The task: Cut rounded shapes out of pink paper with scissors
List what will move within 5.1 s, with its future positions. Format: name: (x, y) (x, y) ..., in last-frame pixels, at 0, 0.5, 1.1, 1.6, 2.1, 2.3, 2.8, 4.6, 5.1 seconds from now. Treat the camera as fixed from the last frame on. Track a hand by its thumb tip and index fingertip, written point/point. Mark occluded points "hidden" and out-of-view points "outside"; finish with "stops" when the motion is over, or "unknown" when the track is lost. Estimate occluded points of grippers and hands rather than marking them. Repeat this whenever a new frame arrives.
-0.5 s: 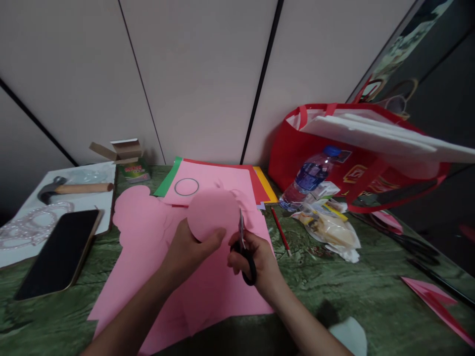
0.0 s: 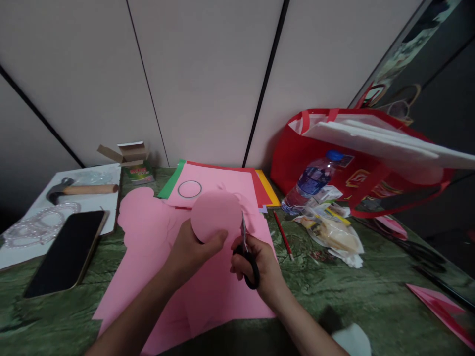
black-handled scissors: (246, 254) (248, 253) (257, 238) (252, 237) (251, 235) (251, 235) (253, 233) (226, 252) (229, 253)
pink paper circle: (216, 218) (216, 216) (136, 208) stops
pink paper sheet with cut-out holes: (212, 288) (212, 288) (212, 288) (212, 288) (211, 273) (214, 268) (234, 280) (188, 203) (189, 209)
left hand: (225, 233)/(218, 239) (221, 230)/(213, 236) (191, 213)/(186, 211) (194, 218)/(191, 219) (211, 222)/(208, 225) (211, 223)/(206, 228) (243, 267)/(236, 263) (210, 210)/(203, 206) unknown
right hand: (228, 258)/(233, 250) (230, 252)/(234, 249) (245, 228)/(248, 224) (244, 232)/(246, 221) unknown

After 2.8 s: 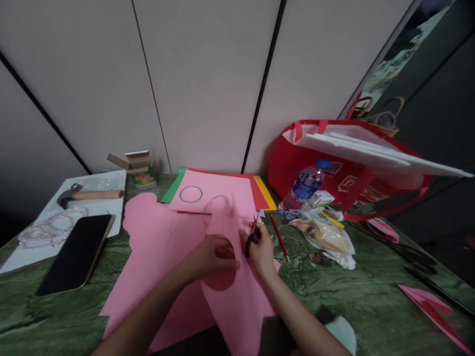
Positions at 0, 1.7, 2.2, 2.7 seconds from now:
black-handled scissors: (252, 235) (226, 251) (228, 251) (230, 249)
pink paper sheet with cut-out holes: (233, 277) (192, 205) (193, 211) (194, 214)
left hand: (241, 266)/(235, 262) (211, 212)/(205, 209) unknown
right hand: (244, 230)/(249, 224) (207, 256)/(214, 243) (208, 255)/(217, 245) (210, 256)/(218, 247)

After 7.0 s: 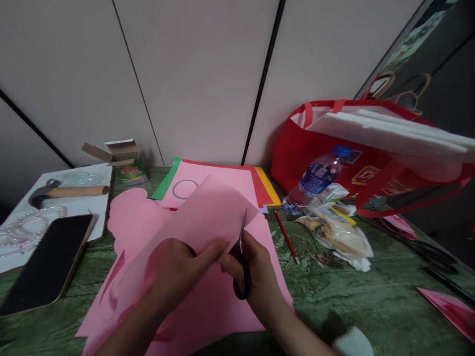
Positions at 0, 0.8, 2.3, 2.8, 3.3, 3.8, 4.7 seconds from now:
right hand: (216, 256)/(230, 251) (218, 256)/(227, 253) (215, 254)/(224, 250) (216, 255)/(226, 254) (216, 258)/(224, 256) (214, 259)/(225, 254) (211, 264)/(227, 231)

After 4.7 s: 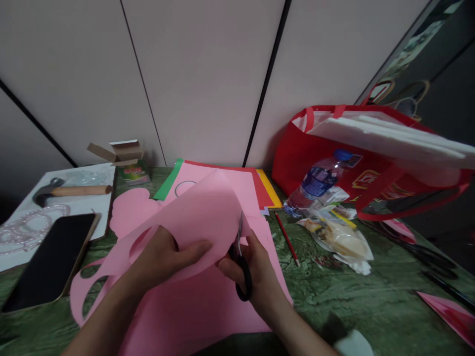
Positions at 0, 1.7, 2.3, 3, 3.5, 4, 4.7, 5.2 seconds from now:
right hand: (214, 263)/(229, 232) (219, 260)/(230, 250) (218, 263)/(239, 253) (217, 262)/(233, 247) (218, 262)/(230, 248) (212, 267)/(232, 237) stops

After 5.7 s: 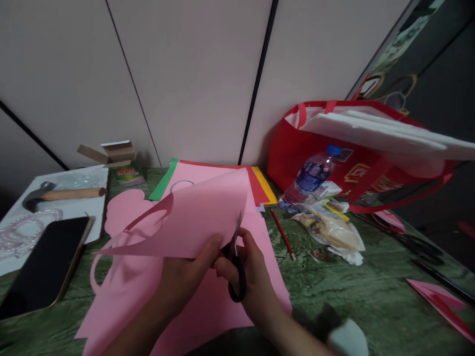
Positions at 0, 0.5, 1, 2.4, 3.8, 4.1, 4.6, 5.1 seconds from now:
pink paper sheet with cut-out holes: (190, 219) (191, 215) (191, 214) (195, 216) (194, 215) (196, 214) (199, 215) (199, 214)
left hand: (218, 236)/(220, 257) (217, 233)/(219, 244) (214, 231)/(212, 243) (215, 236)/(219, 244) (215, 232)/(211, 243) (217, 236)/(215, 248) (218, 239)/(218, 251) (220, 240)/(222, 250)
right hand: (212, 259)/(226, 235) (212, 257)/(227, 237) (208, 262)/(222, 239) (210, 257)/(226, 238) (206, 263)/(222, 241) (207, 260)/(225, 235) (210, 260)/(226, 245) (211, 259)/(226, 247)

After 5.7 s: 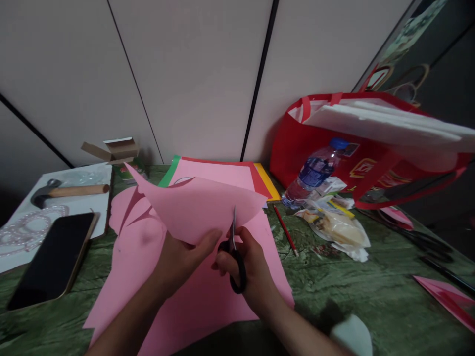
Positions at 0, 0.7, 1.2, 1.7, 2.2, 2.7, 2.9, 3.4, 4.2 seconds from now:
pink paper sheet with cut-out holes: (200, 208) (201, 206) (203, 210) (206, 212) (206, 212) (205, 212) (206, 211) (206, 210) (209, 206)
left hand: (217, 232)/(217, 243) (211, 230)/(207, 240) (216, 230)/(215, 243) (220, 232)/(219, 237) (221, 234)/(220, 237) (220, 235)/(220, 241) (220, 234)/(222, 247) (220, 234)/(223, 247) (210, 228)/(208, 236)
right hand: (214, 252)/(227, 239) (214, 252)/(228, 238) (208, 260)/(222, 240) (205, 263)/(216, 250) (206, 262)/(218, 250) (209, 259)/(225, 249) (208, 260)/(225, 255) (211, 259)/(220, 248) (212, 259)/(220, 245)

